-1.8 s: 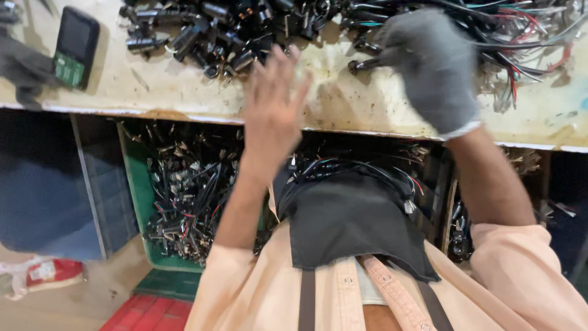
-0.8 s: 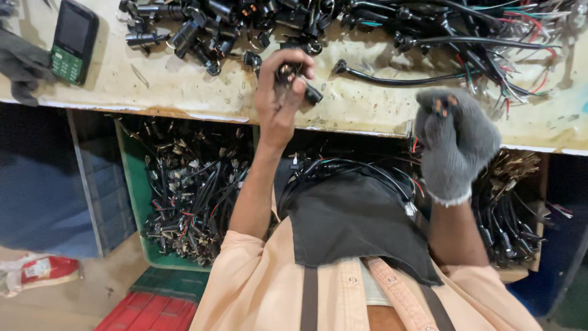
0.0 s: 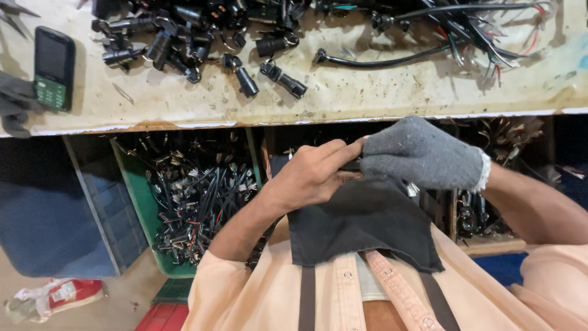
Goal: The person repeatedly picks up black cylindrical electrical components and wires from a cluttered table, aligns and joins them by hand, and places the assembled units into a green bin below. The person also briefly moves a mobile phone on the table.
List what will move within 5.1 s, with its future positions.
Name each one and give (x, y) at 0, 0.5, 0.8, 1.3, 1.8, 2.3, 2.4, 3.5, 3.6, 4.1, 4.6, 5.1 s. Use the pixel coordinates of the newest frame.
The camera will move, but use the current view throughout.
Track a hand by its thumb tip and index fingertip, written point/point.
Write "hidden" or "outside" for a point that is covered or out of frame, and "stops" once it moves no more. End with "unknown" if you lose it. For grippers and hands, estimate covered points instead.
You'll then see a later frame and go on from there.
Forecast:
black cable with round connector: (404, 165) (378, 162) hidden hidden hidden hidden hidden hidden hidden hidden hidden hidden
black cylindrical ignition switch: (288, 84) (288, 84) (282, 84) (331, 132) (336, 136) (348, 157) (346, 166) hidden hidden hidden hidden hidden
black cable with round connector: (386, 63) (386, 63) (404, 50) (406, 120) (435, 130) (424, 144) (423, 146) hidden hidden hidden hidden hidden
black cylindrical ignition switch: (272, 45) (272, 45) (272, 45) (272, 45) (272, 45) (272, 45) (272, 45) (287, 110) (327, 132) (342, 141) (347, 162) hidden
black cable with round connector: (446, 9) (446, 9) (446, 9) (446, 9) (446, 9) (446, 9) (446, 9) (389, 172) (387, 175) (426, 149) (409, 165) (363, 153)
left hand: (354, 177)/(366, 138) (328, 150)/(346, 131) (284, 88)/(293, 68) (335, 145)/(336, 115) (340, 145)/(341, 121) (350, 173)/(353, 142) (350, 181)/(356, 148) (317, 136)/(306, 99) (346, 149)/(342, 108) (346, 151)/(354, 115) (348, 175)/(349, 148) (325, 117)/(322, 89)
right hand: (369, 168)/(375, 165) (362, 101)/(365, 75) (351, 57)/(360, 33) (366, 130)/(359, 110) (362, 150)/(362, 138) (368, 168)/(373, 158) (364, 176)/(365, 167) (368, 117)/(357, 116) (366, 122)/(359, 118) (365, 154)/(372, 150) (359, 161)/(363, 154) (407, 36)/(408, 41)

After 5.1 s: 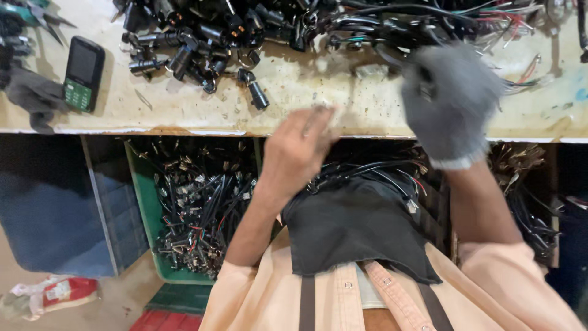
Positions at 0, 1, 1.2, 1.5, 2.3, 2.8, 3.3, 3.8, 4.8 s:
black cable with round connector: (427, 83) (437, 103) (430, 134) (431, 152) (403, 117) (416, 129) (404, 185) (398, 170) (408, 184)
black cylindrical ignition switch: hidden hidden hidden hidden hidden (310, 95) (342, 139) (357, 134) (361, 142)
left hand: (333, 133)/(331, 106) (393, 138)/(401, 105) (409, 162)/(407, 145) (393, 188)/(404, 203) (312, 46)/(292, 29) (307, 95)/(317, 72) (352, 146)/(346, 127) (360, 146)/(367, 99) (369, 149)/(367, 127)
right hand: (414, 63)/(414, 67) (432, 95)/(544, 20) (453, 139)/(473, 69) (450, 159)/(435, 114) (380, 100)/(388, 75) (413, 91)/(402, 98) (416, 128)/(400, 144) (368, 153)/(375, 145) (377, 142)/(376, 158)

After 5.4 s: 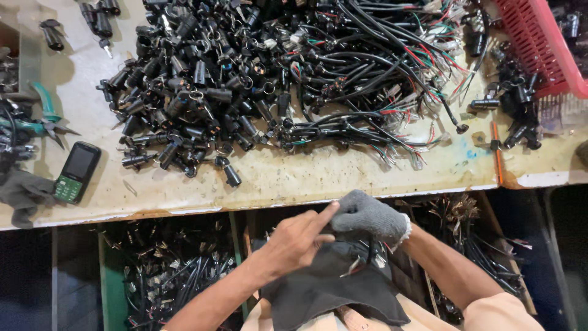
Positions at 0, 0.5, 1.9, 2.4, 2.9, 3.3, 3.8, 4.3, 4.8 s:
black cable with round connector: (371, 241) (355, 221) hidden hidden hidden hidden hidden hidden hidden
black cylindrical ignition switch: (325, 226) (312, 205) hidden hidden hidden hidden hidden hidden hidden
black cylindrical ignition switch: (231, 174) (231, 174) (222, 166) (216, 184) (267, 209) (281, 202) (303, 215) (303, 218) (302, 221)
black cable with round connector: hidden hidden hidden (360, 159) (440, 163) (351, 231) (361, 228) (365, 232) (360, 233)
left hand: (326, 240)/(333, 204) (323, 214)/(315, 192) (245, 176)/(229, 157) (231, 185)/(209, 179) (279, 207)/(284, 205) (295, 210)/(291, 193) (316, 222)/(310, 205) (320, 227)/(316, 207) (309, 228)/(316, 212)
right hand: (336, 227)/(338, 230) (333, 207)/(332, 198) (346, 118)/(348, 111) (322, 172)/(322, 159) (428, 161)/(413, 147) (322, 197)/(316, 190) (324, 224)/(329, 221) (334, 228)/(339, 221) (331, 227)/(331, 223)

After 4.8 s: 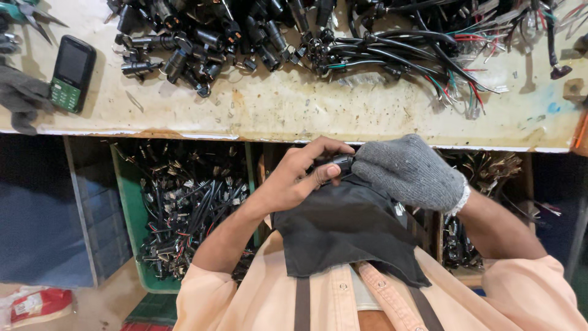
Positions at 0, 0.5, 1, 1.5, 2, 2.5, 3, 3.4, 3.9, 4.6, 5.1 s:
black cylindrical ignition switch: (337, 166) (344, 194) hidden hidden hidden hidden hidden hidden hidden hidden hidden
black cable with round connector: (395, 184) (392, 196) hidden hidden hidden hidden hidden hidden hidden hidden hidden
black cylindrical ignition switch: hidden hidden hidden (254, 56) (329, 150) (359, 167) (338, 147) (344, 154) (340, 149) (349, 140) (355, 158)
black cable with round connector: hidden hidden hidden (356, 181) (355, 236) (391, 154) (362, 183) (390, 207) (388, 205) (392, 192) (419, 196)
left hand: (337, 171)/(347, 153) (345, 206)/(353, 180) (284, 94)/(300, 67) (252, 72)/(244, 49) (333, 154)/(335, 135) (378, 178)/(380, 156) (344, 152)/(342, 127) (351, 158)/(345, 140) (348, 151)/(346, 131) (354, 141)/(353, 125) (363, 164)/(361, 143)
right hand: (362, 172)/(361, 167) (359, 206)/(367, 199) (404, 74)/(405, 70) (382, 111)/(382, 76) (347, 273)/(328, 261) (390, 129)/(397, 105) (356, 148)/(364, 138) (364, 146)/(363, 148) (367, 142)/(366, 149) (369, 132)/(367, 138) (366, 148)/(372, 151)

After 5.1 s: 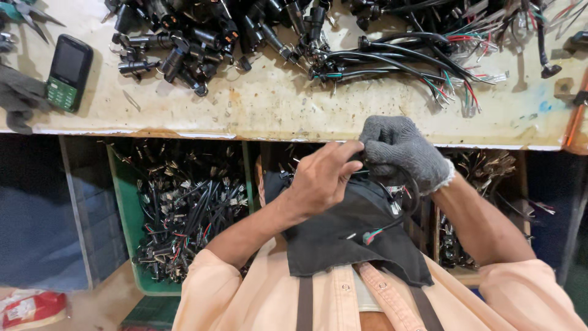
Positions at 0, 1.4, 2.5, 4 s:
black cylindrical ignition switch: hidden (262, 48) (336, 152) hidden
black cable with round connector: hidden (451, 104) (420, 161) hidden
left hand: (359, 162)/(357, 141) (270, 42)/(266, 25) (347, 158)/(347, 135) (316, 45)/(298, 15)
right hand: (362, 146)/(368, 150) (445, 81)/(448, 56) (397, 121)/(405, 111) (399, 71)/(407, 28)

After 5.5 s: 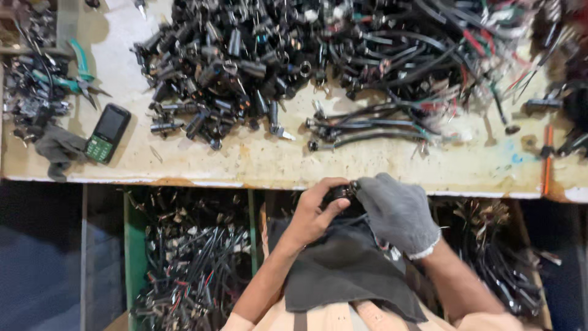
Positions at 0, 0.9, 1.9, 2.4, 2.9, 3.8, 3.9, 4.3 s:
black cylindrical ignition switch: (339, 193) (337, 200) (327, 197) (337, 215) (327, 224) hidden hidden hidden
black cable with round connector: (390, 211) (412, 208) (378, 227) (394, 217) (377, 227) hidden hidden hidden
black cylindrical ignition switch: (274, 115) (274, 115) (274, 115) (274, 115) (274, 115) (262, 131) (263, 150) (319, 186)
left hand: (346, 200)/(344, 182) (344, 209)/(347, 190) (322, 195)/(333, 190) (345, 222)/(345, 197) (334, 251)/(328, 238) (268, 139)/(254, 119) (267, 161)/(259, 144) (319, 196)/(321, 173)
right hand: (363, 197)/(364, 190) (363, 215)/(364, 209) (364, 207)/(361, 198) (355, 224)/(364, 221) (349, 222)/(352, 217) (375, 175)/(368, 164) (387, 173)/(386, 163) (400, 183)/(408, 165)

